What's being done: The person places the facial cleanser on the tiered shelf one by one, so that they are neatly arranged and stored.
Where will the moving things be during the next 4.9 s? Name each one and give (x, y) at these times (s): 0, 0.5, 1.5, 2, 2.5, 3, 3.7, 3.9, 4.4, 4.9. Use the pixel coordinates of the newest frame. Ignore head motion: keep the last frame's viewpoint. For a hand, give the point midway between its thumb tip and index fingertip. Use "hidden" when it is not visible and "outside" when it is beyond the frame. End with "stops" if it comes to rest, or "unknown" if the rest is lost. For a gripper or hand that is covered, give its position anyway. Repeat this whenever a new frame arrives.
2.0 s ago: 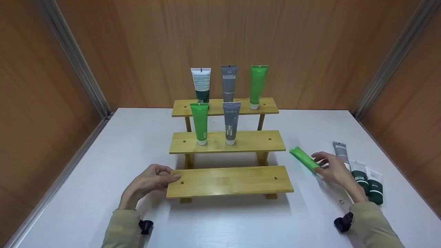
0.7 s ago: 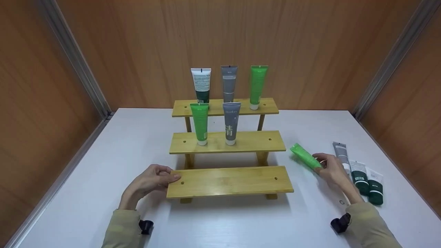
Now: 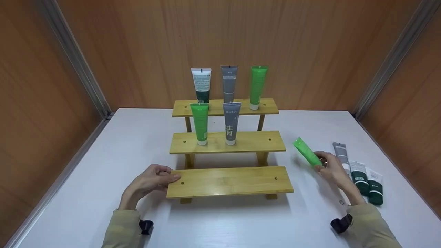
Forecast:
bright green cleanser tube: (309, 154) (308, 152) (301, 139) (294, 131) (281, 126) (268, 124) (264, 124) stops
right hand: (311, 162) (308, 160) (296, 144) (288, 137) (274, 130) (262, 128) (259, 127) (270, 130) (312, 141) (328, 156)

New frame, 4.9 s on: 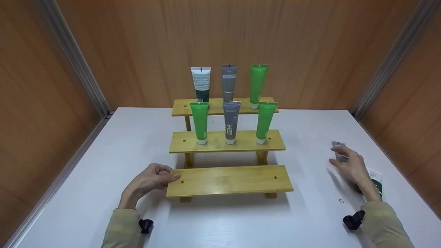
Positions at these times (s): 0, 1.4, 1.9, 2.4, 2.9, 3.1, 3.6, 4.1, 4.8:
gray cleanser tube: (341, 158) (334, 163) (329, 162) (328, 162) (324, 159) (322, 156) (319, 152) (312, 151) (289, 152)
right hand: (328, 155) (334, 164) (331, 165) (330, 165) (326, 163) (325, 162) (321, 159) (311, 156) (286, 158)

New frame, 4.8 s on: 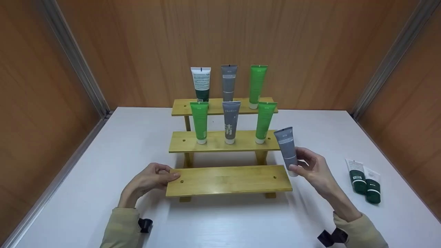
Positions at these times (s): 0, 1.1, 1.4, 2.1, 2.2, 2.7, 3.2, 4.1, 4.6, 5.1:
gray cleanser tube: (289, 152) (244, 156) (233, 157) (209, 162) (207, 163) stops
right hand: (285, 158) (240, 160) (230, 161) (206, 166) (204, 167) (200, 167) (201, 167) (274, 164) (326, 164) (344, 174)

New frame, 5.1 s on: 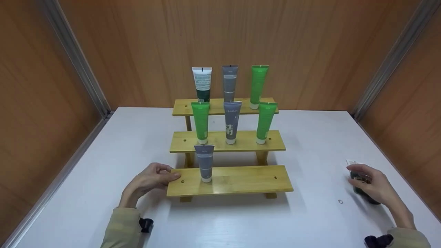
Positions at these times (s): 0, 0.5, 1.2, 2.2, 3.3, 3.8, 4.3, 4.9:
white and dark green cleanser tube: (357, 176) (356, 177) (349, 180) (344, 178) (343, 176) (339, 169) (336, 163) (331, 159)
right hand: (344, 175) (346, 179) (346, 175) (343, 177) (342, 175) (338, 169) (337, 163) (331, 159)

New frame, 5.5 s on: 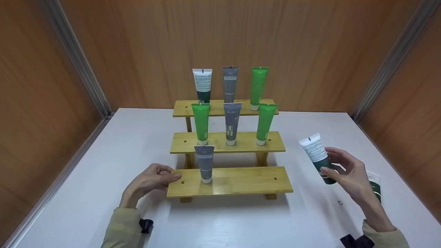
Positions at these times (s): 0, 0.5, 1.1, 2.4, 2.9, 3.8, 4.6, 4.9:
white and dark green cleanser tube: (320, 159) (313, 158) (303, 160) (258, 162) (244, 162) (237, 163) stops
right hand: (321, 159) (313, 159) (301, 160) (257, 161) (243, 162) (234, 163) (250, 163) (277, 161)

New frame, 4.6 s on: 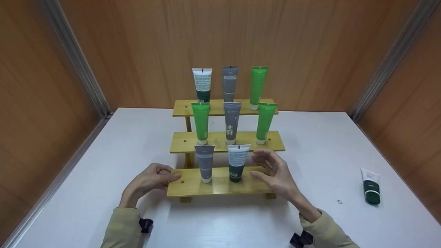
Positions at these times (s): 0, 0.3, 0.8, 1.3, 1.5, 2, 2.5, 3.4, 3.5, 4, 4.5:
right hand: (250, 163) (277, 160) (322, 158) (338, 160) (342, 162) (349, 168) (355, 171) (356, 178) (357, 178) (358, 178) (360, 181)

